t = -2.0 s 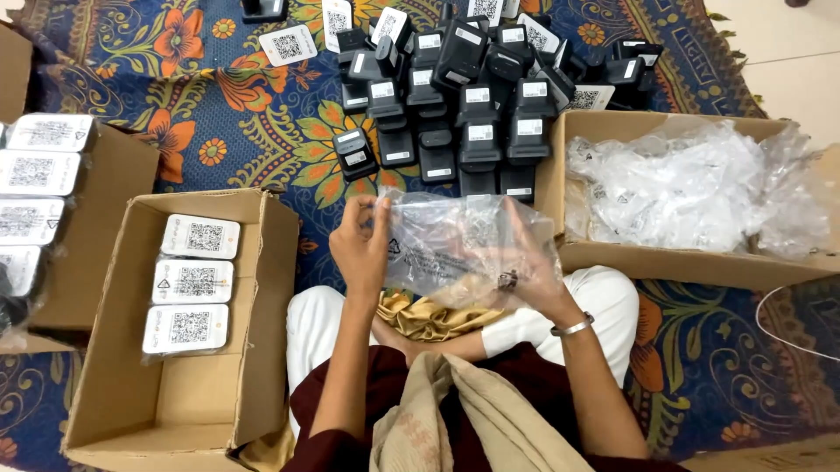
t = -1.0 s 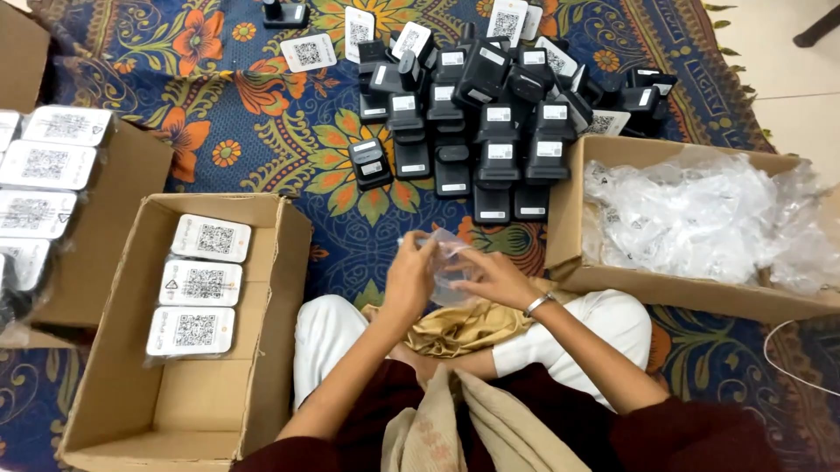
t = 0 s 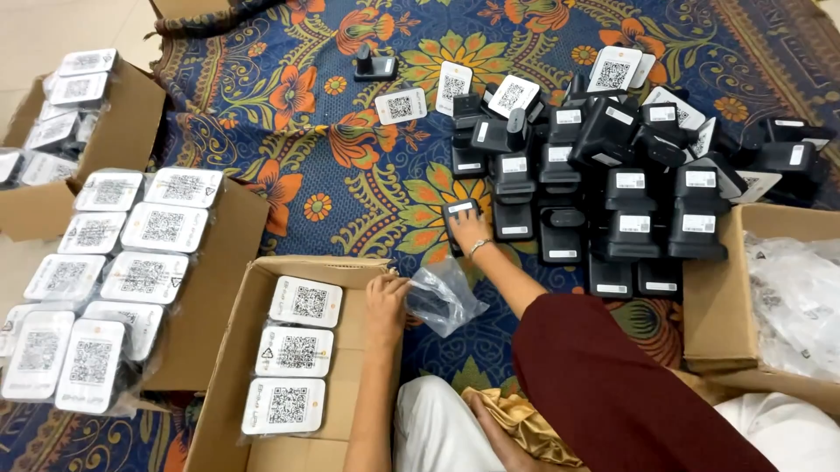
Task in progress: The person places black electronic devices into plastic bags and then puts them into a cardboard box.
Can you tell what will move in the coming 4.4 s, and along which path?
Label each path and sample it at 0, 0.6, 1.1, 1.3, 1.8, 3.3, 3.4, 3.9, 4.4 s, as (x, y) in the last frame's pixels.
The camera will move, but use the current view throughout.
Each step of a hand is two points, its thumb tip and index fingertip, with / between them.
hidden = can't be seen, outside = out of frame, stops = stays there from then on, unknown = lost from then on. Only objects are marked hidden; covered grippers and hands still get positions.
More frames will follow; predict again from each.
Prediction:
black QR code device: (462, 220) (528, 332) (521, 334) (523, 339) (548, 346) (674, 361) (669, 362) (624, 364) (595, 352)
clear plastic bag: (442, 296) (435, 320) (436, 313) (437, 315) (441, 300) (610, 383) (613, 380) (575, 355) (563, 334)
left hand: (405, 295)/(411, 284) (399, 296)/(407, 280) (399, 290)/(408, 278) (402, 293)/(410, 279) (414, 284)/(417, 271) (608, 332)/(640, 303) (606, 337)/(647, 306) (601, 374)/(637, 329) (615, 372)/(653, 327)
right hand: (462, 236)/(453, 219) (519, 334)/(530, 317) (553, 374)/(530, 312) (555, 375)/(530, 312) (552, 381)/(566, 342) (748, 350)/(693, 328) (741, 349)/(689, 330) (661, 352)/(647, 341) (642, 363)/(631, 338)

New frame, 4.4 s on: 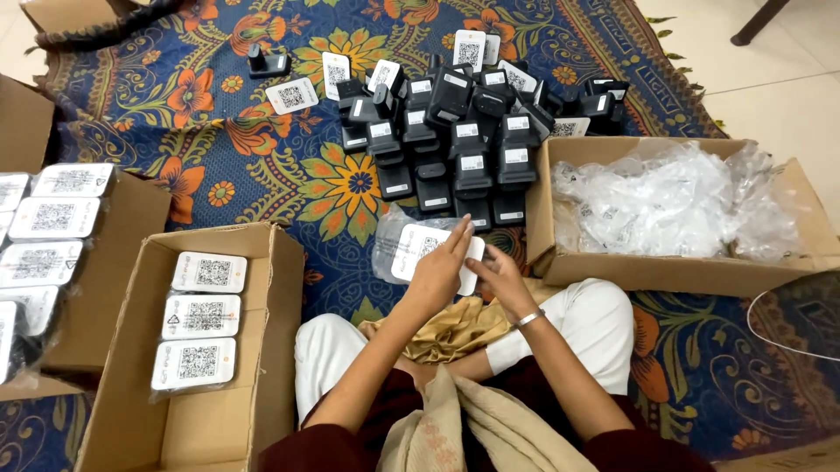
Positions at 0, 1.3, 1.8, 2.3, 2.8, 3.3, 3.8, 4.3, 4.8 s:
black QR code device: (433, 256) (416, 297) (425, 293) (425, 293) (432, 294) (434, 295) (456, 256) (234, 329) (138, 405)
clear plastic bag: (409, 246) (412, 274) (422, 264) (428, 273) (433, 274) (433, 285) (451, 254) (222, 329) (129, 408)
left hand: (449, 268)/(468, 226) (389, 258)/(407, 251) (390, 233)/(390, 226) (413, 262)/(415, 252) (428, 266)/(429, 256) (441, 292)/(440, 270) (434, 255)/(434, 254) (260, 337)/(257, 333) (160, 415)/(159, 419)
right hand: (471, 259)/(468, 245) (425, 272)/(433, 270) (472, 241)/(472, 237) (450, 274)/(447, 267) (445, 265)/(434, 257) (438, 270)/(434, 272) (465, 275)/(463, 272) (263, 323)/(253, 288) (231, 376)/(239, 370)

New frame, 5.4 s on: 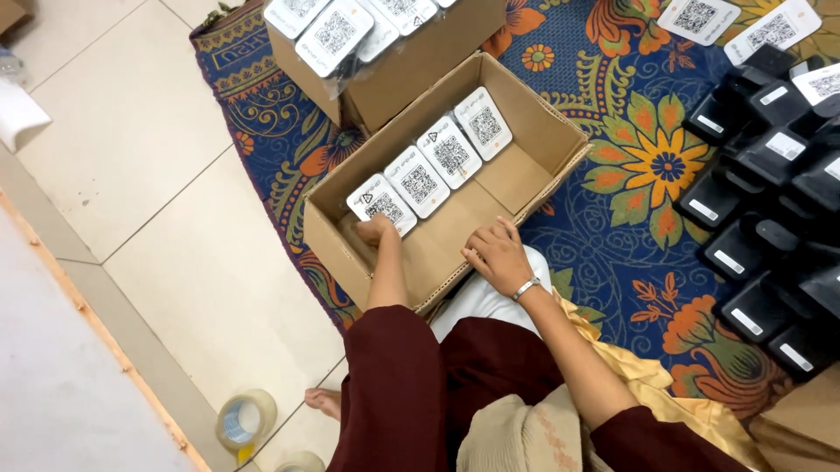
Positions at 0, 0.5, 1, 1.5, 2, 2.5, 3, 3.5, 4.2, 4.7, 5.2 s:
black QR code device: (381, 207) (380, 212) (413, 224) stops
clear plastic bag: (381, 207) (380, 212) (413, 224) stops
clear plastic bag: hidden hidden hidden hidden outside outside (759, 377) (755, 340) (751, 342) (758, 374) (762, 426)
left hand: (375, 219)/(372, 223) (416, 202)/(392, 180) (679, 282)/(709, 269) outside (828, 432)/outside outside (753, 319)/(727, 332) (677, 262)/(675, 272) (675, 274)/(678, 265) (695, 284)/(714, 283) (717, 286)/(738, 295)
right hand: (466, 253)/(470, 252) (460, 250)/(465, 249) (739, 295)/(788, 283) outside outside outside (819, 406)/(811, 400) outside outside/(825, 387) (756, 420)/(751, 373) (729, 429)/(783, 371)

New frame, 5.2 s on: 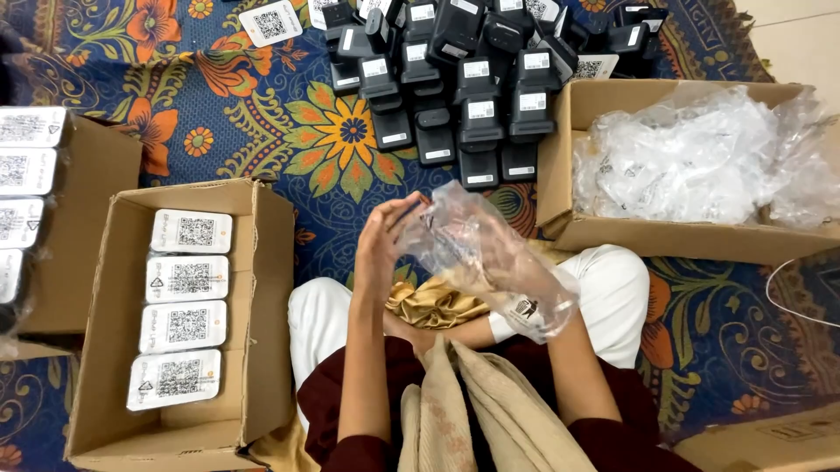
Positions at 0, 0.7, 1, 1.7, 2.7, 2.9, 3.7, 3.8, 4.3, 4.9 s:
black QR code device: (434, 136) (434, 136) (434, 136) (434, 136) (433, 138) (433, 143) (473, 233) (489, 234) (498, 218) (452, 215)
clear plastic bag: (488, 260) (491, 265) (462, 228) (438, 234) (396, 194) (399, 203) (419, 221) (423, 225) (461, 248) (422, 211)
left hand: (378, 213)/(403, 201) (429, 209)/(431, 208) (377, 196)/(374, 198) (463, 241)/(463, 220) (399, 222)/(379, 180) (398, 225)/(378, 183) (413, 236)/(401, 195) (411, 243)/(409, 196) (443, 226)/(461, 182) (473, 242)/(483, 198)
right hand: (481, 279)/(476, 212) (483, 252)/(465, 230) (485, 263)/(514, 184) (474, 273)/(486, 202) (415, 177)/(448, 138) (419, 182)/(449, 144) (498, 233)/(505, 237) (532, 221)/(526, 227) (544, 196)/(522, 198) (491, 209)/(482, 209)

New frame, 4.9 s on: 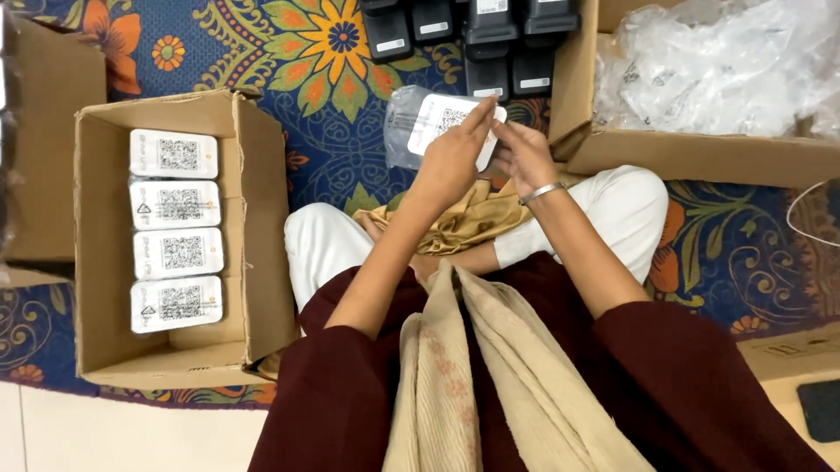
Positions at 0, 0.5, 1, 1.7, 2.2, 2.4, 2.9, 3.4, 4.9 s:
black QR code device: (453, 128) (424, 129) (421, 174) (417, 178) (417, 178) (417, 178) (429, 177) (436, 165) (221, 135)
clear plastic bag: (420, 126) (441, 130) (422, 154) (420, 150) (432, 156) (430, 162) (431, 167) (439, 165) (226, 135)
left hand: (476, 160)/(489, 107) (468, 160)/(485, 98) (400, 145)/(412, 125) (371, 94)/(361, 55) (418, 137)/(413, 130) (430, 141)/(418, 132) (421, 129)/(415, 114) (442, 148)/(423, 136) (261, 147)/(253, 148)
right hand: (497, 123)/(488, 124) (434, 123)/(449, 127) (418, 129)/(412, 121) (499, 103)/(514, 64) (455, 161)/(456, 149) (455, 156)/(450, 142) (432, 143)/(428, 137) (470, 154)/(477, 145) (272, 228)/(235, 204)

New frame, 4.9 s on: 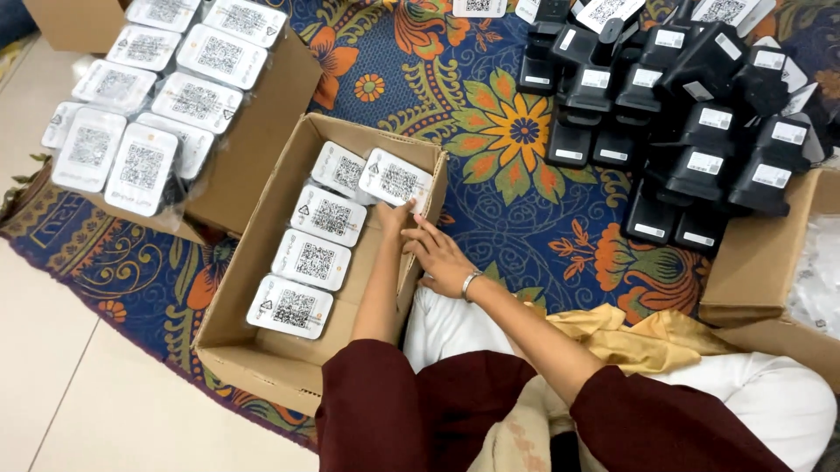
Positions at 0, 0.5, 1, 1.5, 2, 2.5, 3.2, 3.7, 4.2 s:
clear plastic bag: hidden hidden hidden hidden hidden (723, 250) (722, 244) (624, 269) (591, 257)
left hand: (413, 198)/(404, 196) (409, 211)/(403, 211) (416, 188)/(386, 174) (645, 235)/(634, 202) (758, 269)/(781, 259) (708, 265)/(700, 260) (719, 295)/(696, 260) (589, 297)/(601, 279) (510, 246)/(501, 236)
right hand: (422, 284)/(405, 251) (424, 288)/(401, 255) (424, 292)/(409, 255) (729, 255)/(767, 233) (690, 269)/(698, 272) (711, 268)/(727, 265) (713, 265)/(744, 258) (666, 259)/(650, 245) (662, 252)/(643, 251)

